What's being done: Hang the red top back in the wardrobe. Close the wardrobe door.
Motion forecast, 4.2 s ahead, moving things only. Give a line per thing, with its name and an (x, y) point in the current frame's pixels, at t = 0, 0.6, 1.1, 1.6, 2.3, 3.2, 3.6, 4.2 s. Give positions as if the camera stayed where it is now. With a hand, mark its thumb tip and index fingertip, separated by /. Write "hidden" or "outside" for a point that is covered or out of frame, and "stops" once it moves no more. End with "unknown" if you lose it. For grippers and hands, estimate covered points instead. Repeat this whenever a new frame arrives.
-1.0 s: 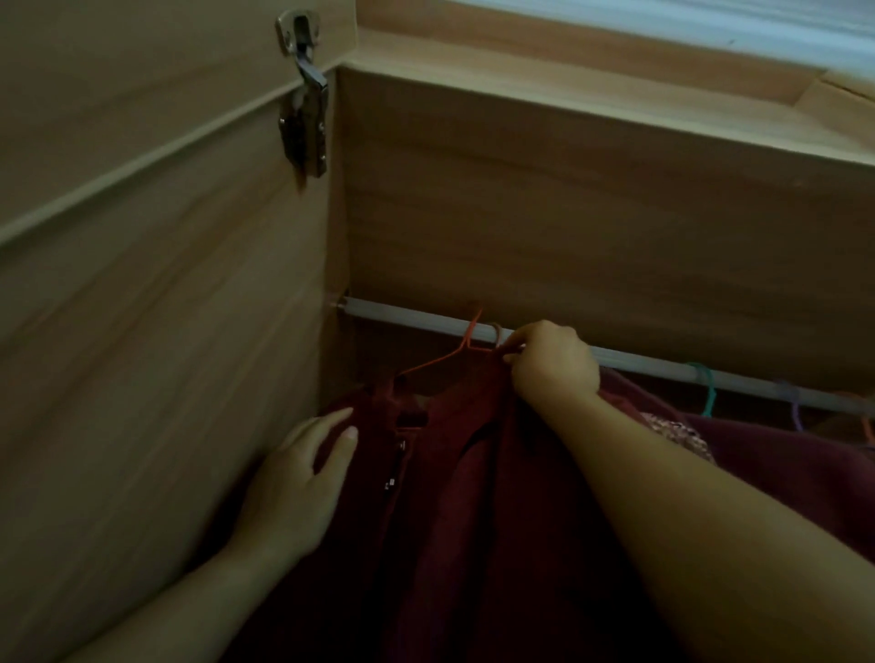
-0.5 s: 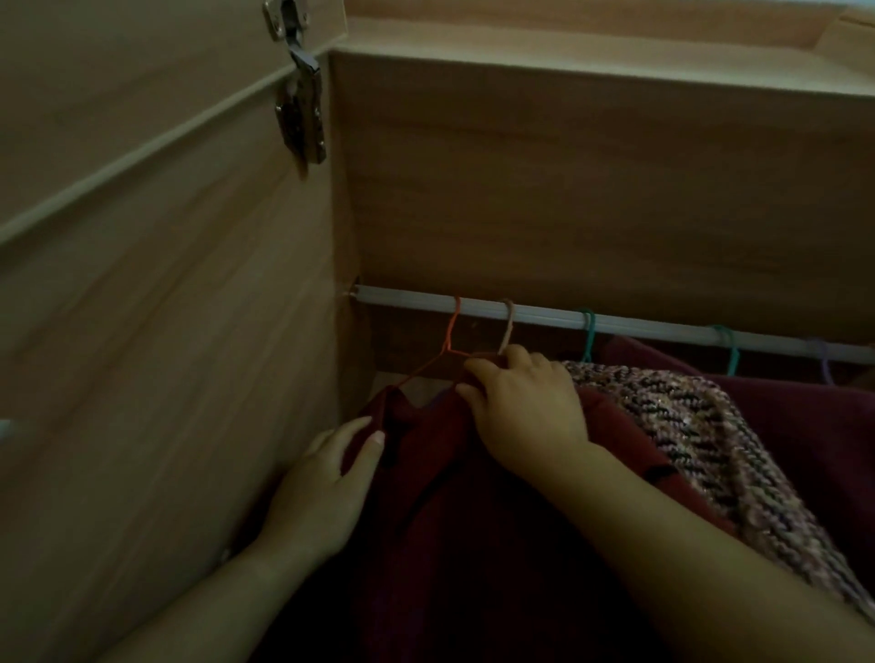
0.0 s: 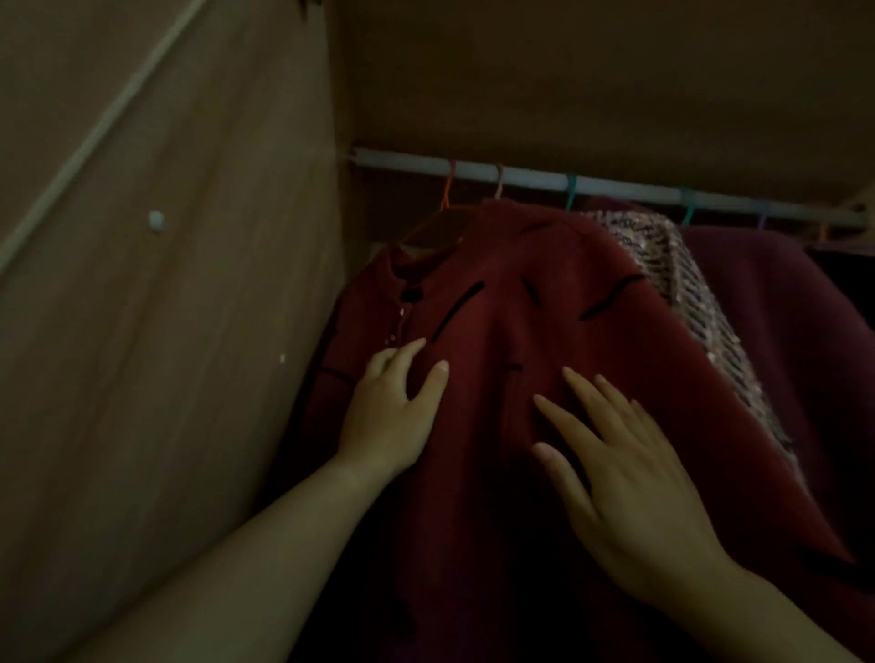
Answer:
red top on orange hanger: (472, 437) (529, 585) (529, 585) hidden hidden hidden hidden hidden
wooden wardrobe door with gold handle: (62, 82) (62, 82) (62, 82) (62, 82) hidden hidden hidden outside
left hand: (442, 360)/(426, 331) outside unknown
right hand: (539, 444)/(529, 393) outside unknown

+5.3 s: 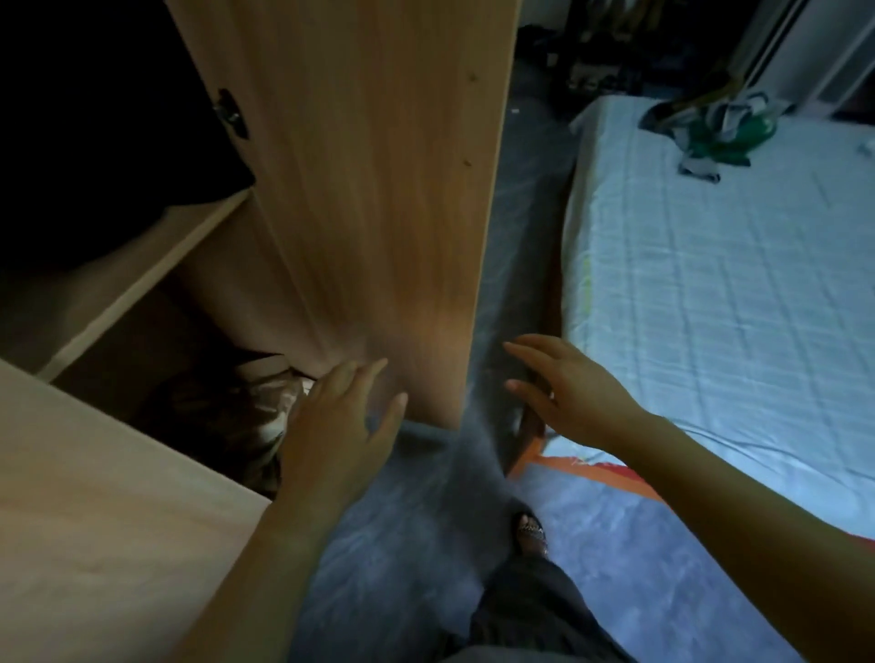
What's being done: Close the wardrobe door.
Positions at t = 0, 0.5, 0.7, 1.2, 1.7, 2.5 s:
wooden wardrobe door with gold handle: (376, 178) (376, 178) (363, 148) (360, 169) (276, 214) (150, 305)
left hand: (401, 395)/(383, 367) (486, 283)/(454, 280) (499, 257)/(464, 259) (495, 278)/(459, 276) (405, 300)/(386, 303) (165, 393)/(90, 380)
right hand: (505, 382)/(506, 344) (528, 196)/(520, 166) (507, 167)/(492, 132) (494, 176)/(476, 153) (399, 179)/(369, 155) (142, 272)/(70, 180)

